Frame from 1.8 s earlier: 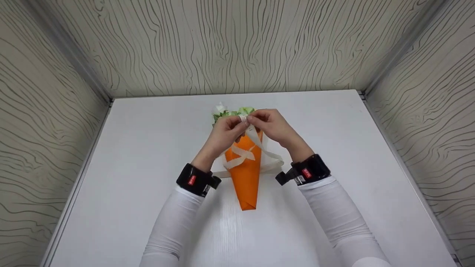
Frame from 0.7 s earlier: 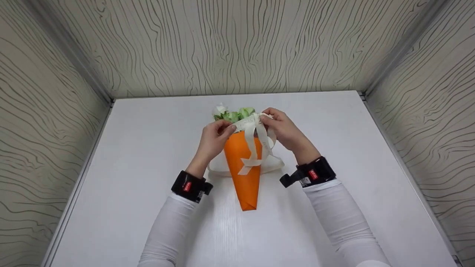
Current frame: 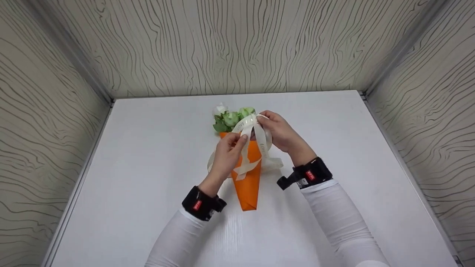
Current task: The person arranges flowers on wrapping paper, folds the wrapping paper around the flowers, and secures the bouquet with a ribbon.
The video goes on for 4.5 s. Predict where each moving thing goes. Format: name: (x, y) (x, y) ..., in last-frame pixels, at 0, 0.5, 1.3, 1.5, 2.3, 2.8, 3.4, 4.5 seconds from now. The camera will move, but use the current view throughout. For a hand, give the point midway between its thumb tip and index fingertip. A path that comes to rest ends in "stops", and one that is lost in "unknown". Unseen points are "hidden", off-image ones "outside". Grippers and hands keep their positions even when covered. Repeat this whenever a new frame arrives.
flower bouquet in orange paper: (244, 157) (244, 157) (244, 157) (244, 157) (244, 157) (243, 143) (247, 149) (251, 152)
cream printed ribbon: (250, 129) (248, 124) (244, 136) (244, 145) (244, 161) (244, 152) (246, 160) (249, 162)
left hand: (252, 145) (238, 137) (191, 138) (179, 145) (148, 155) (140, 167) (129, 178) (143, 164)
right hand: (261, 125) (266, 133) (308, 132) (316, 140) (340, 152) (347, 156) (360, 159) (356, 154)

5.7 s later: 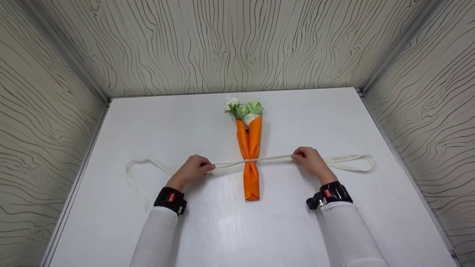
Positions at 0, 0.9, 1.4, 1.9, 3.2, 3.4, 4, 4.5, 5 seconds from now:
left hand: (220, 176) (220, 184) (222, 188) (236, 173) (250, 157) (246, 158) (246, 169) (244, 172) (248, 168)
right hand: (298, 163) (301, 164) (301, 165) (299, 166) (299, 165) (305, 159) (339, 166) (332, 166) (327, 151)

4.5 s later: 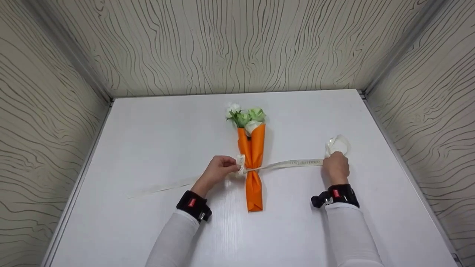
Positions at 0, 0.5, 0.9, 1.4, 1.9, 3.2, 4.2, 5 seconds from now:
cream printed ribbon: (253, 170) (254, 170) (254, 170) (253, 169) (251, 161) stops
left hand: (246, 173) (249, 169) (250, 170) (250, 171) (251, 167) (231, 153) (220, 152) (243, 170)
right hand: (334, 168) (329, 153) (301, 136) (249, 132) (244, 137) (264, 152) stops

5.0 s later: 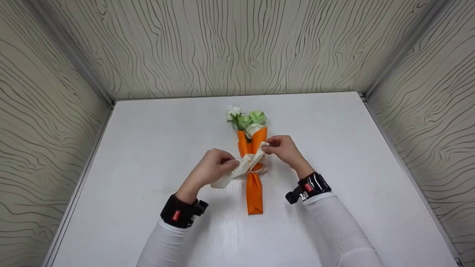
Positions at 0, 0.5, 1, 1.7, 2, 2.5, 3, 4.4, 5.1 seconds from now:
left hand: (244, 172) (267, 196) (276, 203) (258, 161) (261, 157) (254, 161) (250, 160) (246, 161) (248, 164)
right hand: (268, 153) (267, 153) (266, 154) (261, 154) (260, 155) (277, 180) (293, 181) (264, 180) (262, 174)

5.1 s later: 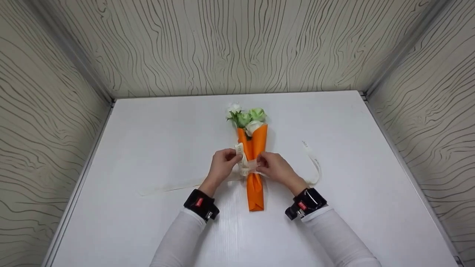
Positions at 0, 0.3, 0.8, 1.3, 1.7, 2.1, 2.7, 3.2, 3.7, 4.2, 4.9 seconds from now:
left hand: (248, 162) (249, 164) (254, 172) (264, 188) (261, 197) (250, 162) (256, 162) (254, 160) (250, 159) (238, 156) (227, 161)
right hand: (263, 173) (261, 171) (262, 169) (260, 160) (262, 160) (262, 162) (261, 163) (251, 204) (267, 194) (279, 166) (288, 154)

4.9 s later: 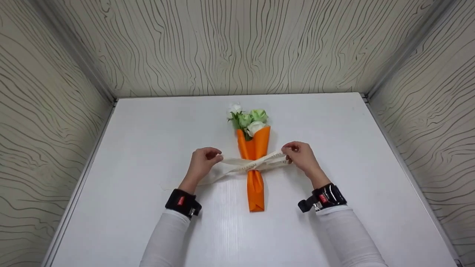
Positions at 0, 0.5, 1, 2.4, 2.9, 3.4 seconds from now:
left hand: (228, 162) (222, 163) (218, 166) (206, 175) (201, 175) (196, 176)
right hand: (289, 155) (294, 155) (302, 153) (316, 165) stops

